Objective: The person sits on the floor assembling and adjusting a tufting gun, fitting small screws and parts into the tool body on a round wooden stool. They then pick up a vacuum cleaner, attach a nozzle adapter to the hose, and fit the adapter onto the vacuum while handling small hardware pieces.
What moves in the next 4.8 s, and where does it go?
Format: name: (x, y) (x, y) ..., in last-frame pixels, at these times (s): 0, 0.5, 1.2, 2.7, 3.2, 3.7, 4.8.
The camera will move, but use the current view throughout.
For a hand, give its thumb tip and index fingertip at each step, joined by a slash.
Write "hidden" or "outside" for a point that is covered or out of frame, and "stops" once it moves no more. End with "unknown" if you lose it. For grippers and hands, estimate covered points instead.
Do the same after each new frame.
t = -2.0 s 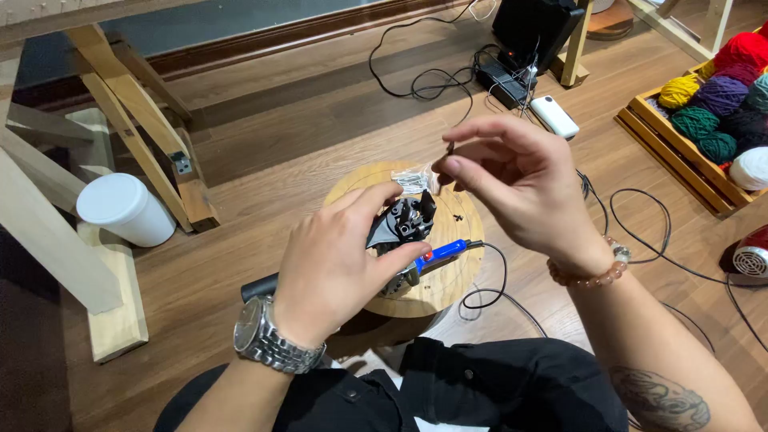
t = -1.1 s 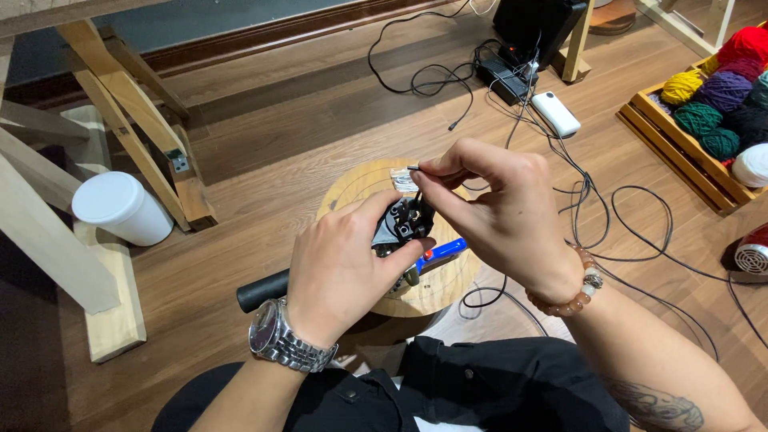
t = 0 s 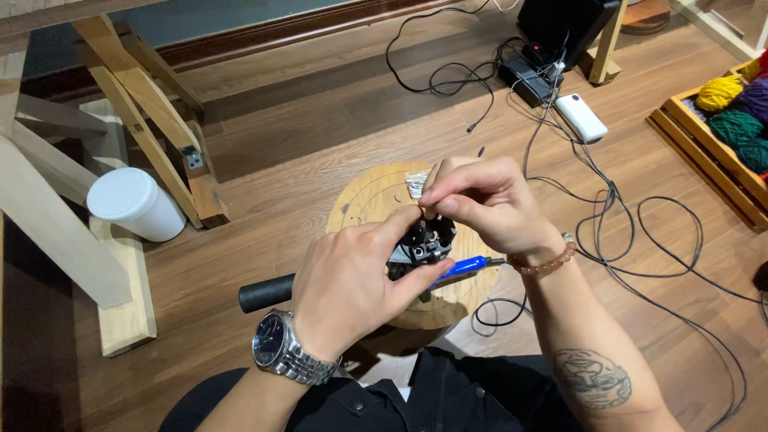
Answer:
tufting gun with blue and black handles: (416, 258) (417, 255) (416, 258) (411, 273) (411, 274) (414, 272) (418, 279)
black hex key: (424, 220) (438, 215) (439, 212) (441, 214) (445, 212) (447, 212) (447, 223)
left hand: (449, 263)/(420, 211) (448, 262)/(416, 221) (447, 265)/(424, 209) (437, 225)/(446, 225) (438, 233)/(443, 225) (438, 234)/(443, 227) (440, 220)/(457, 210)
right hand: (439, 203)/(425, 203) (448, 197)/(431, 216) (445, 205)/(438, 190) (467, 209)/(441, 202) (445, 225)/(423, 201) (462, 211)/(426, 192) (453, 220)/(432, 195)

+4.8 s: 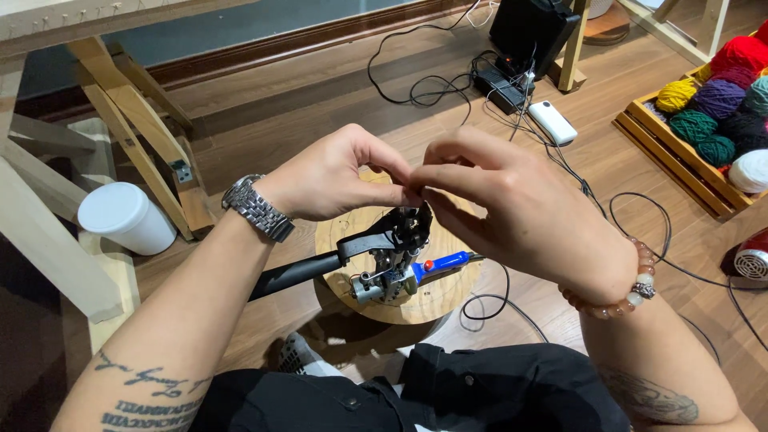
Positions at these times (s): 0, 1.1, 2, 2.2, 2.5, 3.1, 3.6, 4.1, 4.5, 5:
black hex key: (420, 202) hidden (420, 201) (425, 190) (422, 168) (421, 187) (462, 152) hidden hidden hidden
small black screw: hidden hidden hidden hidden hidden (418, 202) (417, 172) (441, 167) (470, 219) (466, 222)
left hand: (416, 204)/(431, 195) (418, 202)/(414, 195) (413, 203)/(431, 195) (422, 201)/(422, 198) (425, 196)/(416, 192) (412, 210)/(426, 193) (407, 184)/(414, 172) (414, 181)/(423, 153) (395, 196)/(403, 182) (379, 198)/(396, 195)
right hand: (425, 200)/(406, 178) (405, 204)/(408, 181) (411, 196)/(411, 186) (403, 209)/(403, 197) (413, 180)/(415, 160) (419, 164)/(415, 166) (459, 113)/(446, 112) (438, 174)/(436, 168) (474, 218)/(472, 217) (480, 193)/(476, 190)

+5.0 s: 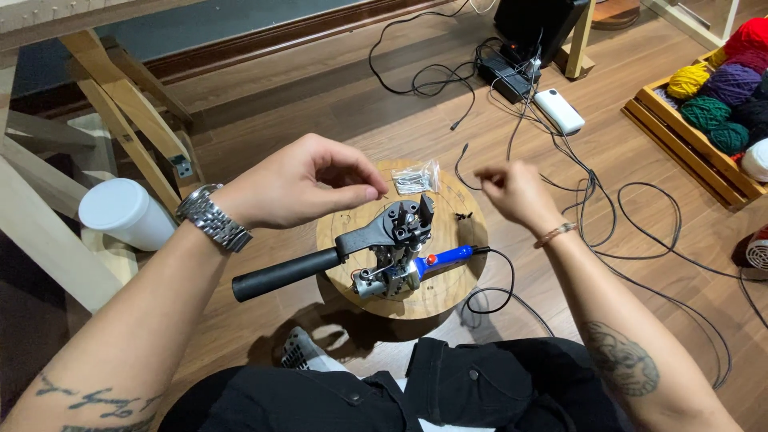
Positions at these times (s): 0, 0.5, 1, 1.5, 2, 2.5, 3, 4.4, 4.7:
tufting gun with blue and black handles: (396, 248) (391, 253) (390, 255) (389, 254) (391, 253) (394, 246) (392, 242) (385, 240) (383, 239)
black hex key: hidden (409, 174) (395, 196) (388, 181) (388, 179) (386, 181) (382, 186) stops
left hand: (377, 194)/(394, 190) (392, 217)/(399, 217) (388, 219)/(401, 210) (392, 215)/(404, 209) (393, 218)/(403, 217) (420, 248)/(397, 218) (418, 249)/(383, 238) (410, 247)/(400, 237) (410, 246)/(397, 246)
right hand: (483, 185)/(479, 183) (415, 171)/(409, 141) (402, 190)/(391, 166) (389, 195)/(378, 176) (387, 193)/(381, 173) (387, 193)/(382, 184) (391, 190)/(382, 181) (389, 196)/(375, 180) (387, 195)/(374, 180)

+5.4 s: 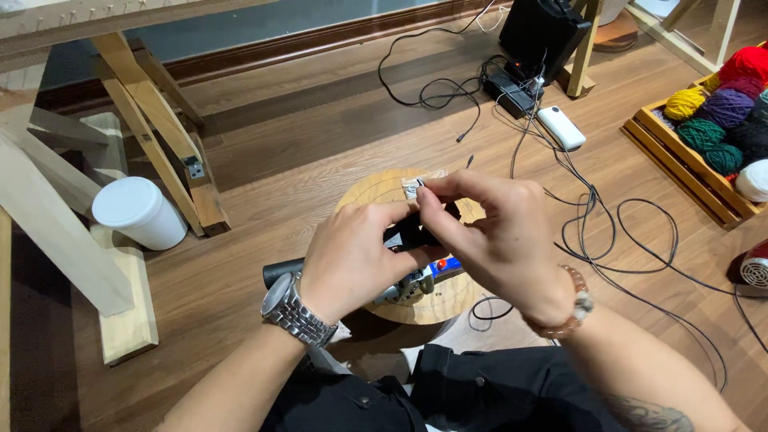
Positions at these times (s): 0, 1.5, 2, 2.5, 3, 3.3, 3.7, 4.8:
black hex key: (421, 186) (431, 203) (434, 207) stops
left hand: (449, 249)/(427, 230) (447, 260)/(441, 210) (444, 260)/(440, 211) (446, 261)/(441, 210) (445, 259)/(442, 212) (446, 260)/(444, 212) (447, 261)/(440, 216) (449, 259)/(444, 210)
right hand: (423, 196)/(422, 198) (457, 207)/(440, 199) (457, 209)/(440, 207) (470, 215)/(449, 212) (463, 203)/(439, 201) (459, 211)/(436, 208) (475, 205)/(432, 199) (464, 216)/(432, 206)

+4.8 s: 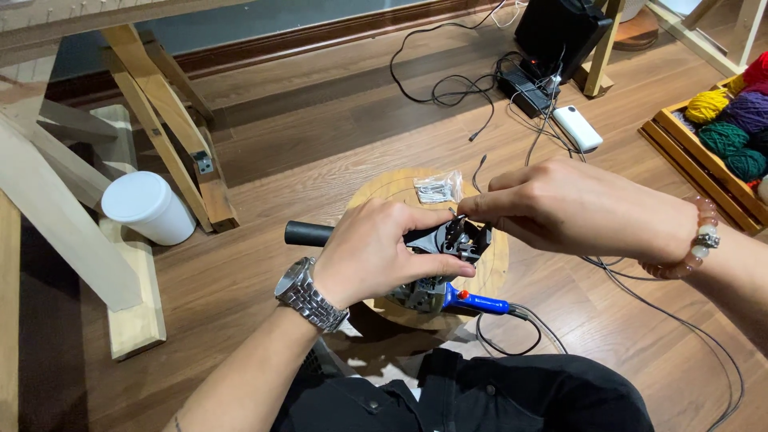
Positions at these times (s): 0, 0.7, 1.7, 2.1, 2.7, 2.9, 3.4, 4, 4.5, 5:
tufting gun with blue and black handles: (436, 252) (440, 264) (433, 262) (432, 264) (430, 264) (432, 263) (436, 265) (425, 261) (452, 272) (444, 272)
black hex key: (460, 220) (463, 217) (463, 208) (464, 208) (463, 207) (469, 205) (467, 203) (465, 211) (463, 219) (453, 215)
left hand: (472, 273)/(465, 219) (459, 299)/(387, 266) (447, 300)/(375, 287) (452, 294)/(395, 287) (456, 284)/(405, 286) (454, 288)/(403, 285) (455, 291)/(394, 286) (455, 289)/(389, 283) (435, 326)/(424, 324) (450, 242)/(442, 234)
right hand: (487, 226)/(453, 214) (496, 225)/(460, 208) (487, 192)/(457, 204) (490, 194)/(451, 208) (493, 193)/(448, 209) (492, 191)/(454, 211) (478, 175)/(459, 209) (446, 151)/(414, 197) (492, 192)/(458, 196) (480, 205)/(455, 203)

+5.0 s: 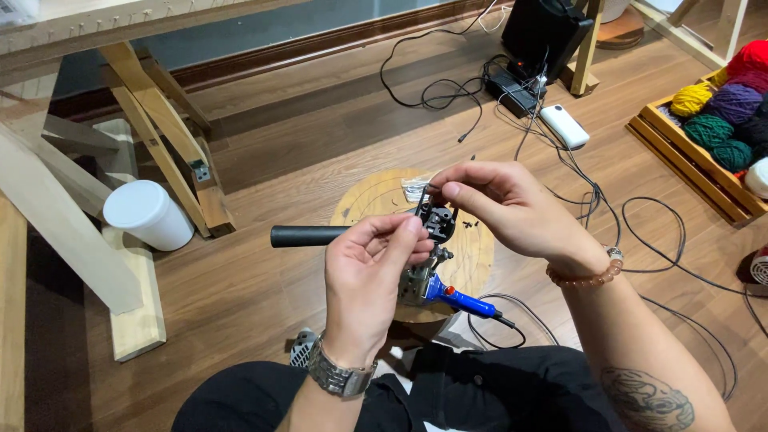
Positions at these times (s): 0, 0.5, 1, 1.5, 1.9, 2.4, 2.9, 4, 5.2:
tufting gun with blue and black handles: (422, 256) (422, 256) (401, 247) stops
black hex key: (421, 199) (437, 172) (422, 187) (422, 185) (426, 184) (427, 182) (429, 180) (429, 179) (423, 182)
left hand: (417, 223)/(413, 217) (392, 196)/(404, 177) (410, 203)/(424, 196) (416, 199)/(428, 197) (416, 198)/(427, 200) (424, 201)/(417, 205) (420, 200)/(428, 194) (418, 201)/(426, 203) (417, 198)/(424, 199)
right hand: (444, 188)/(424, 188) (458, 169)/(449, 154) (432, 182)/(427, 176) (435, 179)/(430, 174) (432, 183)/(430, 177) (438, 179)/(433, 172) (439, 175)/(435, 168) (440, 172)/(436, 163) (434, 180)/(427, 172)

